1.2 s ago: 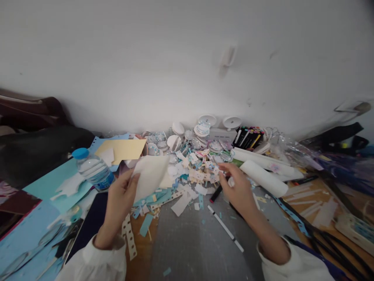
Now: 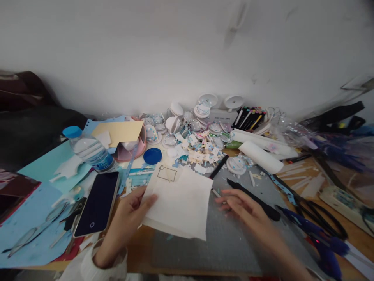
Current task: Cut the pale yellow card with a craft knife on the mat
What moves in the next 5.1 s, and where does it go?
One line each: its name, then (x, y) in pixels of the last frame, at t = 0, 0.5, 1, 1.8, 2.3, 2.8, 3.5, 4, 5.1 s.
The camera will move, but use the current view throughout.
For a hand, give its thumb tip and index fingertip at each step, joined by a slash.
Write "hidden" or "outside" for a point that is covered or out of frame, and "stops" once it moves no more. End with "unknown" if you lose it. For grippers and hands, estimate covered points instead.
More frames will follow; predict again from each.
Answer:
white paper sheets: (178, 201) (191, 225) (181, 226) (190, 235) stops
blue perforated paper strip: (127, 172) (127, 172) (127, 172) (127, 172) (127, 172) (127, 172) (127, 172) (129, 165) (190, 204)
cream perforated paper strip: (130, 200) (130, 200) (130, 200) (130, 200) (131, 206) (132, 211) (145, 207) (167, 195) (194, 195)
left hand: (160, 195)/(159, 196) (169, 208)/(169, 215) (164, 209)/(165, 216) (145, 199)/(147, 194) (152, 193)/(156, 188) (142, 207)/(139, 192) (137, 197)/(144, 192) (134, 191)/(138, 180) (168, 193)/(177, 185)
right hand: (228, 198)/(220, 194) (191, 177)/(191, 178) (217, 176)/(217, 186) (182, 183)/(177, 185) (204, 185)/(201, 186) (202, 187)/(195, 185) (148, 210)/(145, 195) (170, 183)/(161, 186) (208, 226)/(202, 200)

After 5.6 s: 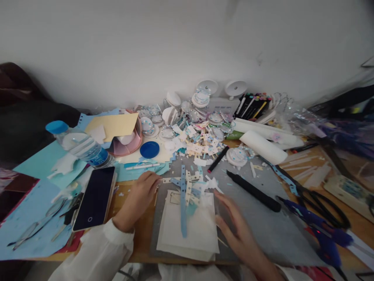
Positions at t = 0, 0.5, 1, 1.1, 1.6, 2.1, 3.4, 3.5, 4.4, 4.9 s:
white paper sheets: (188, 226) (188, 226) (189, 227) (188, 228) (185, 228) (166, 219) (157, 214) (158, 214) stops
white pen: (225, 187) (225, 187) (225, 187) (225, 187) (225, 187) (225, 187) (223, 184) (232, 181) (233, 187) (233, 187)
blue glue gun: (318, 228) (318, 228) (318, 228) (318, 228) (318, 228) (318, 228) (318, 228) (318, 228) (324, 209) (297, 195)
blue perforated paper strip: (183, 201) (183, 201) (175, 207) (178, 205) (177, 204) (158, 198) (133, 192) stops
cream perforated paper strip: (189, 190) (189, 190) (180, 205) (185, 203) hidden hidden hidden hidden hidden hidden
left hand: (161, 181)/(165, 183) (158, 199)/(166, 189) (158, 246)/(173, 234) (157, 242)/(172, 231) (171, 241)/(179, 210) (162, 224)/(169, 197) (168, 179)/(180, 176) (168, 176)/(179, 176) (152, 190)/(165, 176) (157, 197)/(169, 184)
right hand: (218, 217)/(216, 196) (207, 195)/(205, 179) (191, 188)/(184, 190) (193, 192)/(185, 192) (196, 232)/(202, 199) (171, 209)/(172, 185) (231, 192)/(222, 185) (239, 192)/(230, 185) (322, 217)/(326, 208) unknown

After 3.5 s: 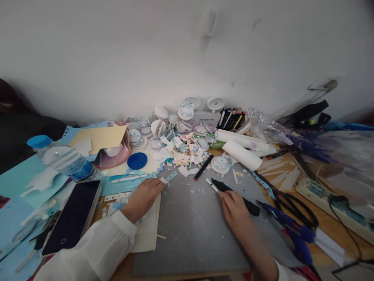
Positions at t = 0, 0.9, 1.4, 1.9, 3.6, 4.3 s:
blue glue gun: (292, 227) (290, 210) (265, 197) (233, 181) hidden (285, 199)
left hand: (155, 187)/(166, 186) (137, 202)/(150, 187) (141, 209)/(153, 195) (142, 213)/(154, 200) (135, 210)/(146, 201) (154, 206)/(166, 194)
right hand: (223, 200)/(215, 193) (291, 217)/(295, 210) unknown

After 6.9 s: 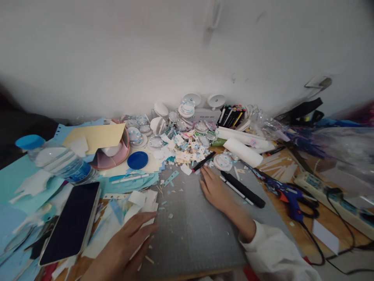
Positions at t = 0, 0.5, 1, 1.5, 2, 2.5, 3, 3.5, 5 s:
black marker: (203, 162) (188, 174) (176, 176) (203, 156) (207, 159) stops
left hand: (144, 237)/(160, 224) (141, 236)/(156, 226) (148, 226)/(162, 217) (182, 209)/(183, 191) (158, 203)/(164, 190) (146, 239)/(164, 221) (135, 245)/(155, 218) (137, 243)/(157, 217) (139, 222)/(146, 211)
right hand: (202, 181)/(200, 169) (172, 198)/(169, 181) (187, 174)/(185, 173) (206, 161)/(204, 158) (162, 202)/(158, 184) (210, 191)/(214, 176) (207, 190)/(211, 176) (182, 212)/(177, 191) (221, 182)/(220, 170)

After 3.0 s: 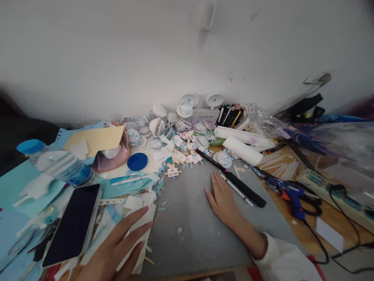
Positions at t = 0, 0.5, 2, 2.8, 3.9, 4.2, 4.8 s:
large white foam disc: (223, 160) (223, 160) (223, 160) (221, 152) (167, 227) (172, 231) (172, 240)
small decorated white disc: hidden hidden hidden (231, 147) (175, 226) (180, 227) (185, 234)
left hand: (135, 246)/(154, 218) (136, 244)/(155, 217) (139, 223)/(145, 212) (146, 205)/(146, 189) (181, 245)/(171, 200) (196, 257)/(170, 203) (182, 247)/(177, 211)
right hand: (207, 190)/(211, 175) (182, 213)/(177, 192) (221, 181)/(220, 170) (237, 150)/(235, 151) (188, 240)/(179, 217) (180, 254)/(179, 219) (188, 247)/(178, 231)

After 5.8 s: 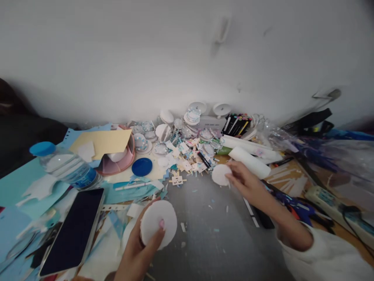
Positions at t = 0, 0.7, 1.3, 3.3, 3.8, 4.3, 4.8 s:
pale yellow card: (102, 142) (102, 142) (102, 142) (102, 143) (143, 162) (190, 183) (190, 230)
black marker: (204, 160) (204, 160) (204, 160) (226, 183) (230, 182) (240, 196) (263, 226)
large white foam disc: (158, 225) (169, 221) (233, 142) hidden hidden hidden hidden
small decorated white disc: (221, 175) (167, 151) hidden hidden hidden hidden hidden
left hand: (163, 222)/(156, 203) (172, 222)/(168, 208) (164, 214)/(163, 203) (137, 144)/(132, 137) unknown
right hand: (227, 173)/(224, 167) (177, 160)/(174, 151) (238, 139)/(235, 138) (237, 196)/(230, 195) (241, 197)/(231, 193) (282, 233)/(259, 215) (274, 271)/(266, 267)

